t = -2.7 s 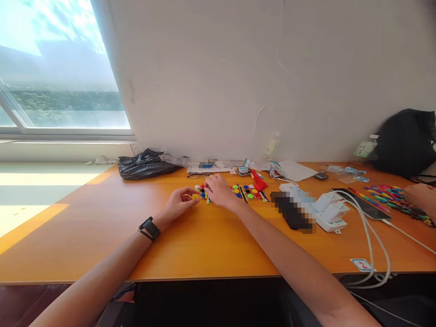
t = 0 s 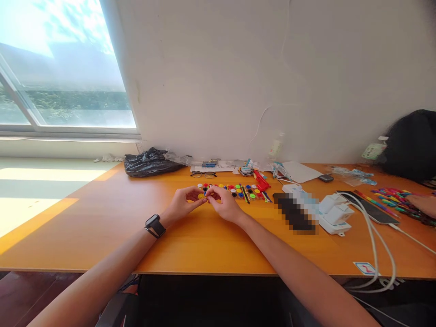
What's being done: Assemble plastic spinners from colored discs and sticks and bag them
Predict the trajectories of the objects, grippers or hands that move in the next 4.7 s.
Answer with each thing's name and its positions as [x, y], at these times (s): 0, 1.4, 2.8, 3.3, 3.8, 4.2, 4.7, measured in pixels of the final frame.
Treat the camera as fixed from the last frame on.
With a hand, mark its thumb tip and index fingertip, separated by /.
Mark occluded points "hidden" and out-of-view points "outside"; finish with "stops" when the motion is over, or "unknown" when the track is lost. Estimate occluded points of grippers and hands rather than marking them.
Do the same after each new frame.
yellow plastic disc: [202, 196] [194, 198] [206, 214] stops
yellow arrow stick: [203, 196] [194, 199] [205, 216] stops
green arrow stick: [210, 196] [210, 196] hidden [209, 197] [210, 197] [210, 187] [199, 195]
left hand: [208, 200]/[206, 196] [202, 195]/[195, 198] [199, 197]/[202, 194] [203, 199]/[199, 197] [206, 199]/[204, 195] stops
right hand: [208, 197]/[206, 198] [215, 195]/[209, 193] [212, 195]/[209, 197] [211, 198]/[209, 200] [212, 193]/[209, 194] [213, 186]/[213, 188] [206, 196]/[205, 192]

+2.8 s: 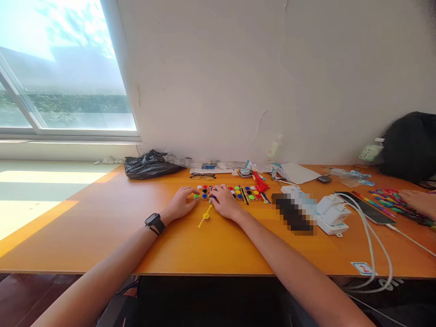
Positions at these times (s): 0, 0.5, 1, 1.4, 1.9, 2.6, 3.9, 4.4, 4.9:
green arrow stick: hidden [208, 199] [209, 198] [209, 189] [199, 197] [202, 200] hidden hidden [191, 211]
left hand: [199, 199]/[202, 195] [203, 201]/[198, 199] [205, 200]/[203, 197] [206, 200]/[204, 194] [206, 201]/[204, 196] [206, 202]/[205, 200] [205, 199]/[202, 203] [206, 200]/[202, 204] [202, 202]/[199, 206]
right hand: [212, 197]/[208, 199] [210, 199]/[208, 201] [211, 194]/[208, 196] [212, 188]/[213, 190] [205, 197]/[205, 193] [205, 201]/[204, 197] [283, 194]/[273, 186] [291, 198]/[279, 190] [295, 203]/[282, 191]

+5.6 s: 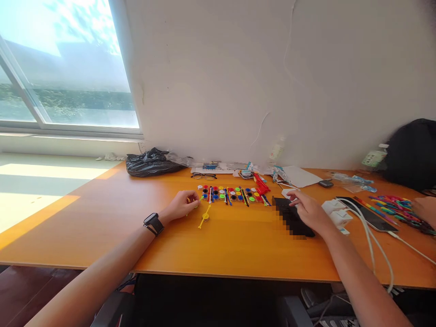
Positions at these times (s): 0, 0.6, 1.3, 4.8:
green arrow stick: [189, 212] hidden hidden [198, 208]
left hand: [201, 202]/[199, 205] [199, 201]/[196, 205] [199, 200]/[196, 201] [211, 205]/[213, 201]
right hand: [298, 205]/[286, 195] [296, 207]/[285, 197] [320, 245]/[309, 232] unknown

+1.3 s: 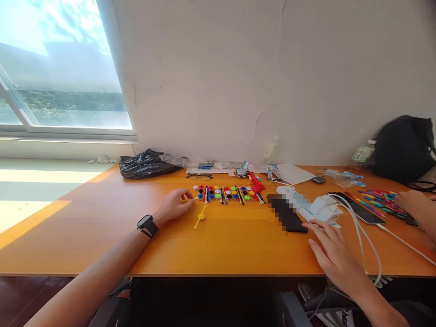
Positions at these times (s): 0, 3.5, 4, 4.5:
left hand: [194, 200]/[192, 201] [206, 205]/[208, 200] outside [342, 276]/[335, 269]

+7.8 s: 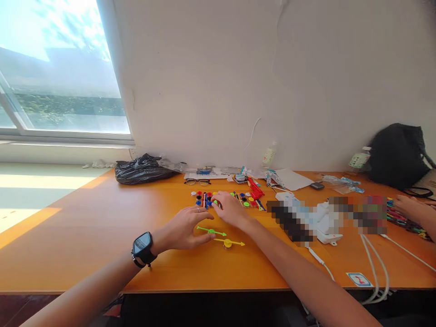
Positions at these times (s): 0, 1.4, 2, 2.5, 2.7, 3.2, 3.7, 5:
blue plastic disc: [199, 203] [197, 203] [194, 198] [199, 201] [204, 199] [209, 200] [205, 203] [204, 205]
left hand: [214, 235]/[215, 223] [200, 202]/[201, 204] [197, 200]/[200, 194] [203, 202]/[203, 201] [210, 203]/[209, 201] [209, 203]/[209, 202] [209, 207]/[208, 201] [211, 207]/[209, 205]
right hand: [214, 203]/[212, 204] [206, 199]/[205, 201] [208, 196]/[206, 199] [212, 195]/[213, 198] [214, 195]/[215, 198] [213, 199]/[213, 199] unknown

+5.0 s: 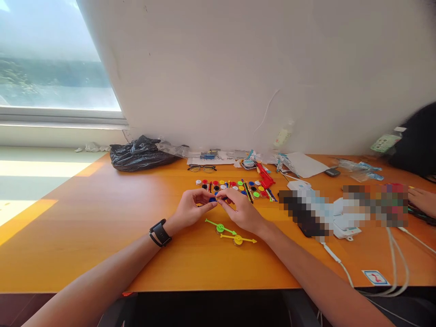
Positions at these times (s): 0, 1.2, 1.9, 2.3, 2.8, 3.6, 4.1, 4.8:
yellow plastic disc: [238, 240] [238, 240] [237, 237] [234, 234] [230, 229] [227, 229] stops
yellow arrow stick: [238, 239] [238, 239] [237, 236] [233, 233] [229, 229] stops
blue plastic disc: [213, 199] [212, 194] [211, 199] [216, 221] [222, 218] stops
blue arrow stick: [217, 199] [214, 198] [206, 207] [215, 222] [224, 217] stops
left hand: [220, 204]/[218, 200] [211, 195]/[212, 192] [217, 203]/[213, 200] [225, 214]/[223, 220] [229, 238]/[232, 216] [227, 221]/[234, 221] [207, 193]/[213, 186] [204, 193]/[206, 192]
right hand: [220, 200]/[215, 199] [226, 191]/[222, 203] [239, 248]/[231, 229] [226, 238]/[224, 225] [233, 236]/[223, 209] [214, 225]/[217, 201] [231, 191]/[226, 199] [212, 192]/[213, 195]

